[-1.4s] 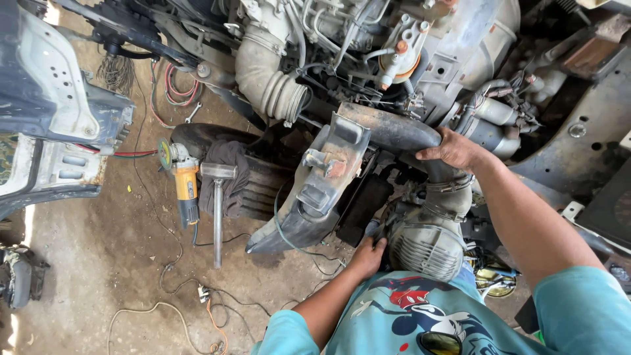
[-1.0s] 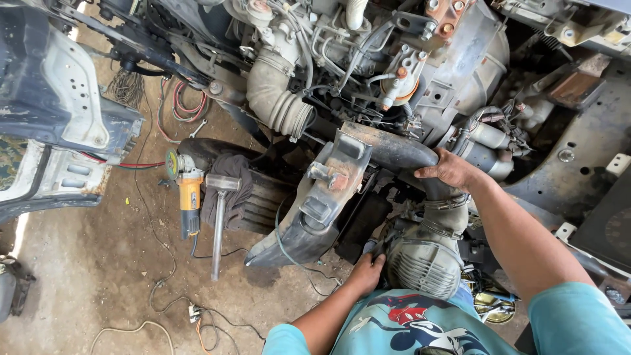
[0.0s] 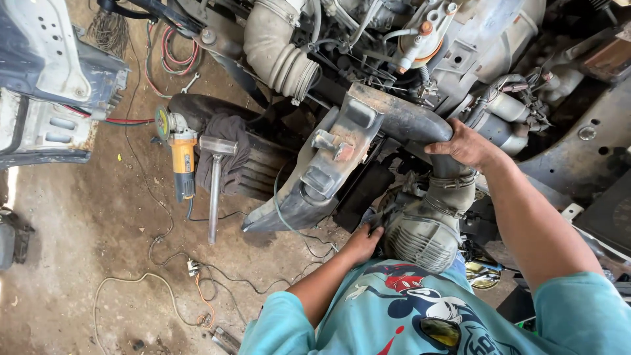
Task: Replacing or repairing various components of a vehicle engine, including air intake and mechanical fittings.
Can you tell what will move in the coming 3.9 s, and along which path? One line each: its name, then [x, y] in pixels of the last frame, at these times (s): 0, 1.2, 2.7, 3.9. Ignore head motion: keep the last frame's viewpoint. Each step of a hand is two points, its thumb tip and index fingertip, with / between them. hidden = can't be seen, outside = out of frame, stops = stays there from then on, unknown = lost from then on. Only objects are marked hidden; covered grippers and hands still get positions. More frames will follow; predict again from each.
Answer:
ribbed air filter housing with curved intake pipe: [436, 215] [439, 220] [459, 220] [456, 216]
small thin metal tool: hidden hidden [351, 193] [421, 168]
left hand: [382, 228]/[370, 225] [304, 88]/[300, 108] [327, 165]/[351, 172] [429, 121]/[421, 124]
right hand: [427, 152]/[440, 126] [432, 156]/[445, 128] [441, 158]/[452, 131] [446, 158]/[441, 131]

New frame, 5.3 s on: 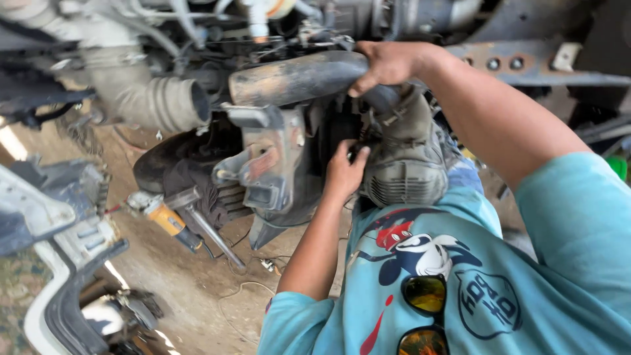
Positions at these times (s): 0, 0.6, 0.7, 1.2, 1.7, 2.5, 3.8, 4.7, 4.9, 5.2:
ribbed air filter housing with curved intake pipe: [406, 148] [411, 152] [411, 150] [401, 158] [394, 154] [396, 159] [398, 160] [389, 158] [386, 156] [382, 157]
left hand: [367, 150]/[355, 142] [367, 145]/[360, 139] [364, 145]/[360, 140] [358, 139]/[360, 138] [349, 139]/[357, 137] [350, 141]/[357, 139] [350, 143]/[360, 150] [342, 145]/[350, 146] [338, 143]/[346, 143] [336, 145]/[344, 145]
right hand: [355, 97]/[355, 53] [356, 85]/[365, 47] [371, 70]/[379, 48] [424, 169]/[433, 135] [400, 175]/[420, 139] [405, 179]/[422, 141] [407, 179]/[421, 142] [404, 174]/[412, 139] [400, 173]/[409, 138] [397, 175]/[406, 139]

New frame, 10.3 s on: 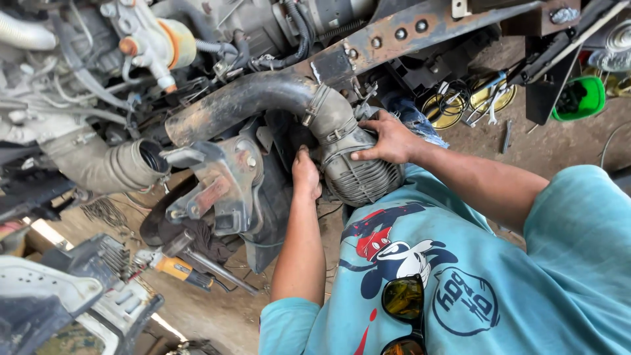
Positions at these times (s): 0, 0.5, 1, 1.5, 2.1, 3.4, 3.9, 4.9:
ribbed air filter housing with curved intake pipe: [351, 148] [349, 151] [352, 151] [355, 149] [356, 145] [353, 137] [353, 134] [354, 132]
left hand: [302, 148]/[313, 146] [305, 146]/[319, 147] [307, 146]/[320, 146] [306, 147]/[318, 147] [303, 151]/[314, 156] [323, 186]/[335, 183] stops
right hand: [357, 161]/[360, 125] [357, 163]/[362, 126] [360, 165]/[365, 128] [360, 163]/[366, 126] [368, 155]/[371, 122] [360, 149]/[364, 119] stops

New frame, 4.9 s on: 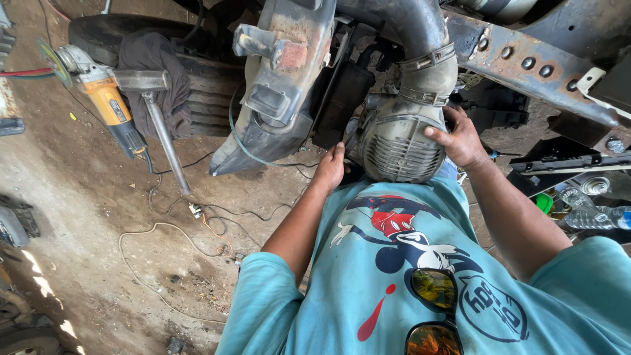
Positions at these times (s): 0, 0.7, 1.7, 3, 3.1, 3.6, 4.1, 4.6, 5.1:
ribbed air filter housing with curved intake pipe: [414, 118] [410, 119] [410, 118] [412, 122] [409, 121] [409, 126] [394, 124] [397, 122] [430, 135]
small thin metal tool: hidden hidden hidden hidden hidden [333, 151] [302, 190] [139, 165] hidden
left hand: [341, 143]/[347, 147] [338, 145]/[344, 149] [336, 144]/[344, 153] [347, 142]/[340, 142] [347, 144]/[337, 141] [342, 153]/[337, 147] [303, 195]/[298, 192] [143, 162]/[137, 159] [252, 180]/[249, 179]
right hand: [425, 134]/[434, 109] [422, 136]/[436, 110] [420, 135]/[437, 104] [417, 137]/[434, 105] [415, 139]/[432, 106] [418, 140]/[437, 109] [411, 142]/[420, 117] [409, 137]/[419, 112] [434, 154]/[459, 121]

